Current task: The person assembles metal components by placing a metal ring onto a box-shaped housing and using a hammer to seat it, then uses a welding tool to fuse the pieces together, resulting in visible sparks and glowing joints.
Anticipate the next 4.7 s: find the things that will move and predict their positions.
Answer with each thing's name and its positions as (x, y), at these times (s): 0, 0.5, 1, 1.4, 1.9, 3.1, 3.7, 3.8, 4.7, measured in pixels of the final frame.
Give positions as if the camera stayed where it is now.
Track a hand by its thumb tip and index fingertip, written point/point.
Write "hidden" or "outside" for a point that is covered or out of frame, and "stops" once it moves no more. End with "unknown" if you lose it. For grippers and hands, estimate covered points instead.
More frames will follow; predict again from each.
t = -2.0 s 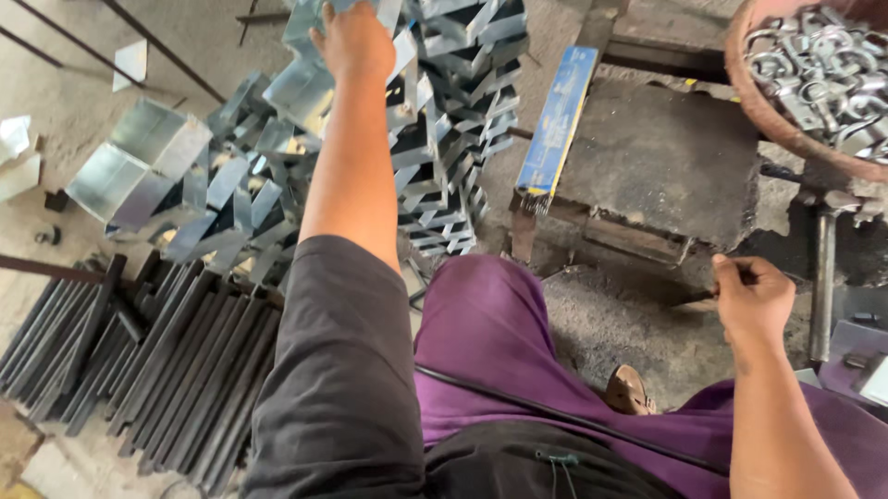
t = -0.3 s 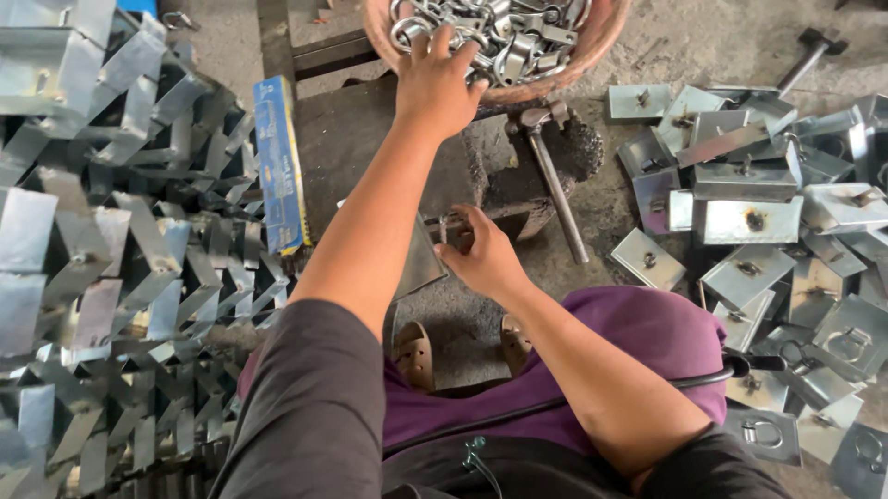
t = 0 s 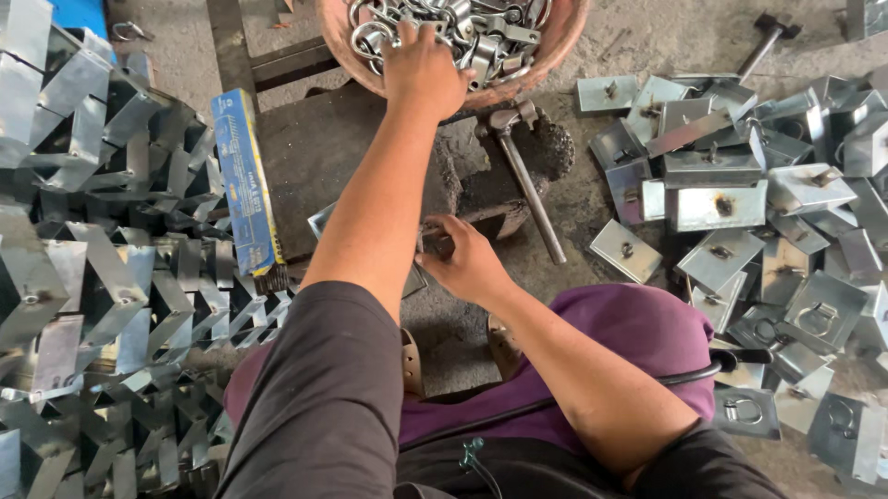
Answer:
galvanized box housing: (330, 226) (330, 226) (330, 226) (330, 226) (330, 226) (378, 250) (381, 253) (379, 247) (397, 239)
metal ring with clip: (427, 49) (421, 77) (413, 199) (416, 286) (406, 284) (360, 219) (362, 224) (360, 219) (379, 223)
metal-handled hammer: (524, 180) (524, 180) (524, 180) (524, 180) (524, 180) (498, 155) (467, 108) (610, 217) (585, 375)
left hand: (471, 76)/(438, 59) (415, 97)/(413, 66) (404, 188)/(401, 203) (409, 254)/(433, 276) (389, 246)/(417, 276) (347, 196)/(341, 194) (347, 200)/(344, 196) (349, 199)/(343, 193) (363, 208)/(350, 194)
right hand: (423, 259)/(430, 217) (430, 253)/(437, 214) (454, 233)/(454, 199) (428, 293)/(416, 248) (424, 295)/(429, 272) (523, 200)/(526, 167) (504, 214)/(506, 218) (550, 208)/(541, 194) (578, 337)/(569, 288)

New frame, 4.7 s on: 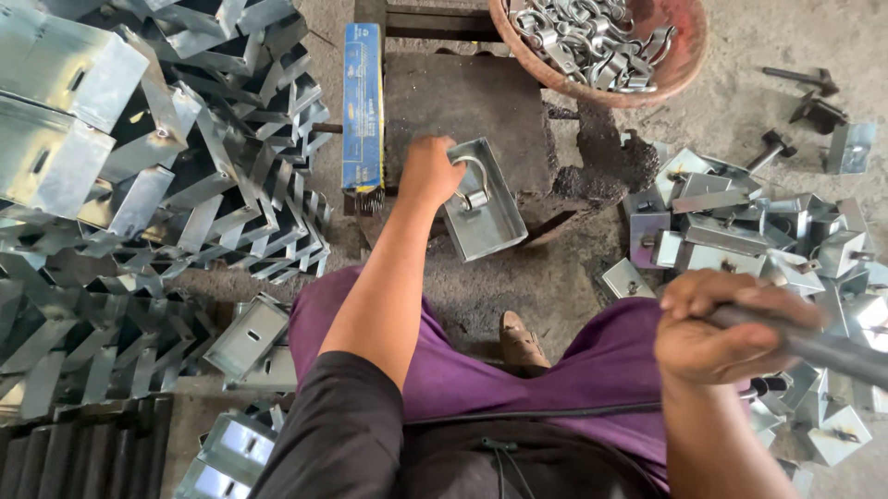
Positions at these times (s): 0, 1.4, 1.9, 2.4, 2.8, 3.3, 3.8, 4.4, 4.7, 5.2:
galvanized box housing: (483, 202) (506, 120) (464, 158) (457, 148) (456, 151) (456, 152) (458, 149) (460, 141) stops
metal-handled hammer: (819, 347) (678, 202) (639, 208) (656, 216) (694, 254) stops
welding electrode holder with cable: (767, 384) (767, 384) (767, 384) (767, 384) (726, 382) (695, 381) (742, 244) (641, 224) (685, 251) (631, 262)
left hand: (465, 161)/(458, 143) (487, 118)/(481, 123) (458, 163)/(452, 145) (452, 133)/(451, 123) (453, 144)/(449, 132) (451, 132)/(450, 125) stops
right hand: (757, 327)/(746, 288) (601, 240)/(615, 212) (594, 237)/(605, 215) (589, 225)/(611, 209) (678, 273)/(691, 260) (689, 351)/(699, 337) (720, 231)/(706, 214) (566, 252)/(624, 209) (583, 255)/(649, 216) (520, 270)/(582, 215)

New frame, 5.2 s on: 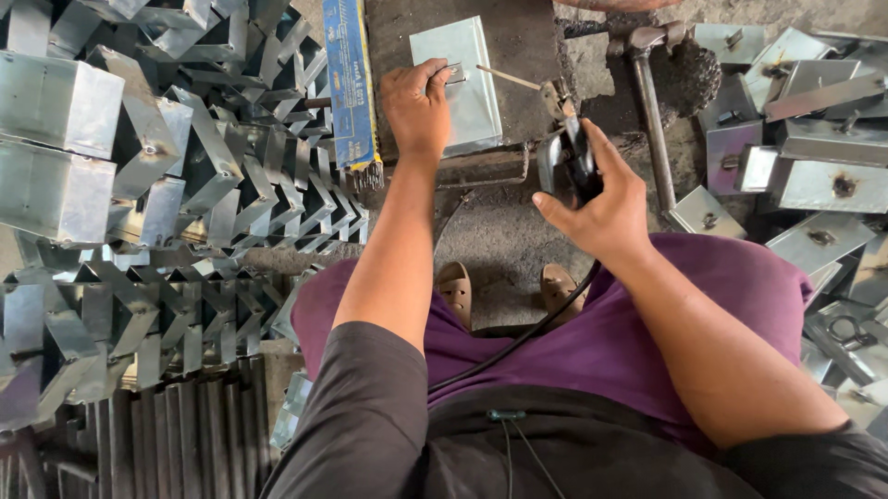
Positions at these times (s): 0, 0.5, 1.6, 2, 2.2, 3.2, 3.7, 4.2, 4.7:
galvanized box housing: (459, 83) (459, 84) (467, 85) (462, 90) (461, 89) (475, 88) (453, 102) (453, 115) (451, 119)
welding electrode holder with cable: (570, 146) (554, 151) (555, 155) (558, 149) (557, 151) (560, 154) (610, 137) (633, 160) (677, 161)
left hand: (446, 73)/(443, 65) (445, 73)/(442, 65) (445, 80)/(446, 70) (448, 75)/(446, 69) (449, 76)/(446, 69) (443, 70)/(443, 69) (411, 98)/(395, 88) (501, 156)/(426, 135) (420, 179)/(482, 165)
right hand: (537, 197)/(592, 116) (523, 205)/(571, 124) (528, 210)/(575, 130) (528, 204)/(578, 126) (526, 205)/(575, 127) (527, 199)/(574, 125) (580, 167)/(619, 112) (611, 165)/(639, 118) (656, 154)/(669, 119)

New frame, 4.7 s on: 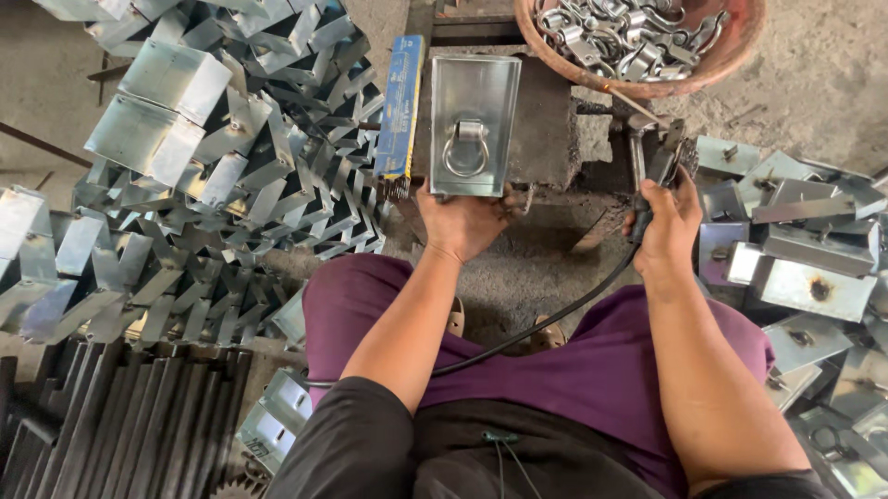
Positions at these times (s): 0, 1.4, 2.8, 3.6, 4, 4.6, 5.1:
galvanized box housing: (472, 125) (491, 133) (490, 120) (496, 125) (496, 124) (499, 123) (517, 145)
welding electrode holder with cable: (660, 177) (593, 165) (576, 168) (584, 170) (586, 170) (581, 170) (638, 158)
left hand: (434, 172)/(492, 169) (444, 175)/(437, 100) (441, 162)/(434, 92) (445, 163)/(440, 94) (443, 157)/(443, 94) (449, 159)/(445, 92) (537, 267)/(530, 237)
right hand: (646, 186)/(662, 160) (573, 193)/(610, 157) (553, 198)/(593, 157) (561, 200)/(599, 162) (563, 201)/(601, 161) (563, 200)/(598, 161) (639, 191)/(643, 144)

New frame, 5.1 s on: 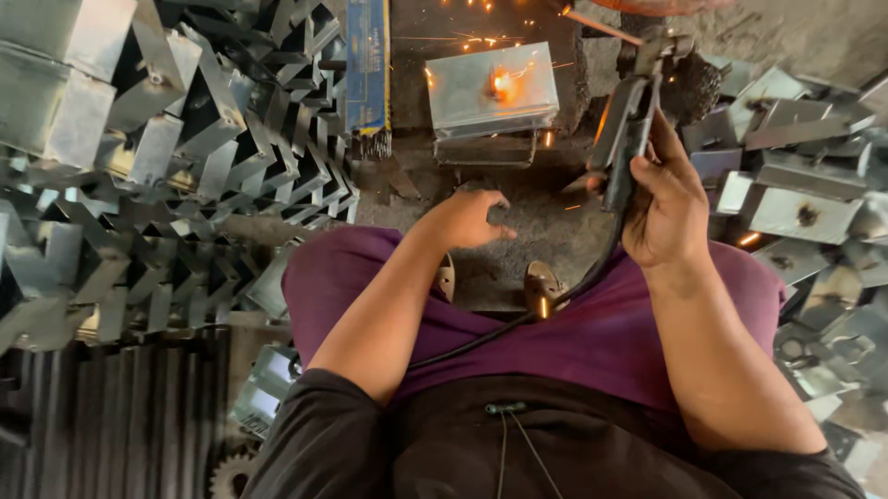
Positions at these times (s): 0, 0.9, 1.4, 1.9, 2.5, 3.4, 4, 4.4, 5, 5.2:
galvanized box housing: (491, 90) (491, 90) (491, 90) (491, 90) (491, 90) (491, 90) (491, 90) (491, 90) (475, 73) (483, 42)
welding electrode holder with cable: (631, 122) (385, 207) (385, 209) (382, 208) (368, 212) (395, 210) (404, 213) (577, 144) (797, 292) (796, 330)
left hand: (514, 238)/(505, 203) (525, 234)/(528, 226) (534, 239)/(537, 224) (541, 244)/(537, 225) (541, 239)/(543, 227) (537, 248)/(532, 221) (533, 244)/(526, 226) (525, 224)/(521, 200) (429, 126)/(405, 25) (431, 91)/outside
right hand: (633, 163)/(637, 103) (501, 221)/(494, 192) (505, 218)/(495, 186) (511, 217)/(500, 186) (510, 220)/(500, 195) (515, 217)/(506, 189) (518, 216)/(512, 185) (644, 162)/(645, 123) (794, 282)/(762, 279) (730, 306)/(701, 313)

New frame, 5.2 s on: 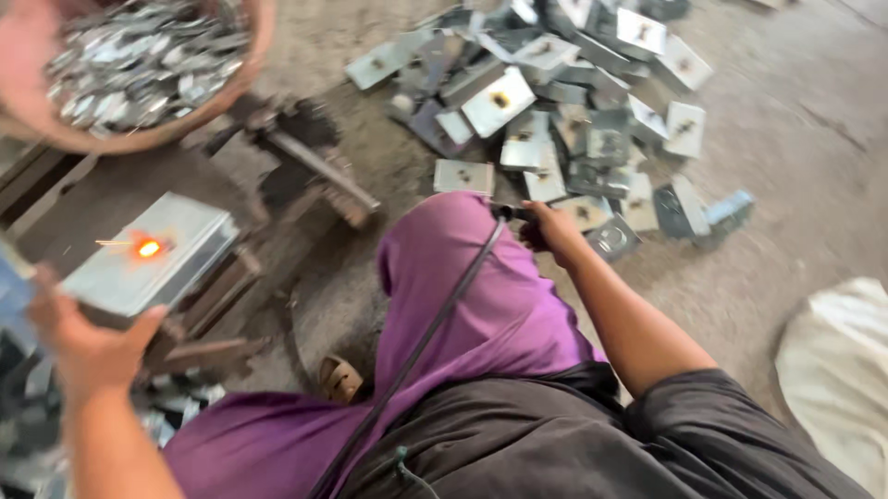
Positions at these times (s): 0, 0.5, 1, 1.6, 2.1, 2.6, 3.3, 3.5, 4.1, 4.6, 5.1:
galvanized box housing: (150, 256) (390, 151) (521, 150) hidden hidden hidden hidden hidden hidden hidden hidden
metal-handled hammer: (312, 159) (312, 159) (312, 159) (312, 159) (312, 159) (312, 159) (312, 159) (312, 159) (312, 159) (319, 115) (308, 142)
welding electrode holder with cable: (516, 213) (548, 148) stops
galvanized box housing: outside outside outside outside outside (154, 308) (210, 237) (210, 237) (210, 237) (228, 268) (218, 269)
metal ring with clip: hidden hidden hidden hidden hidden hidden hidden (246, 52) (253, 166) (216, 246) (216, 240)
left hand: (167, 310)/(69, 271) (383, 219)/(347, 115) (282, 262)/(254, 237) outside outside (207, 326)/(195, 325) (288, 174)/(264, 167) (302, 83)/(263, 60) (218, 148)/(220, 150) (189, 225)/(182, 239) (194, 221)/(188, 239)
right hand: (531, 202)/(525, 223) (516, 210)/(522, 228) (499, 179)/(508, 201) (290, 190)/(309, 194) (306, 182)/(324, 188) (306, 194)/(319, 195) (308, 230)/(306, 217) (308, 228)/(303, 218) (302, 177)/(290, 126) (353, 148)/(345, 111) (343, 174)/(342, 151)

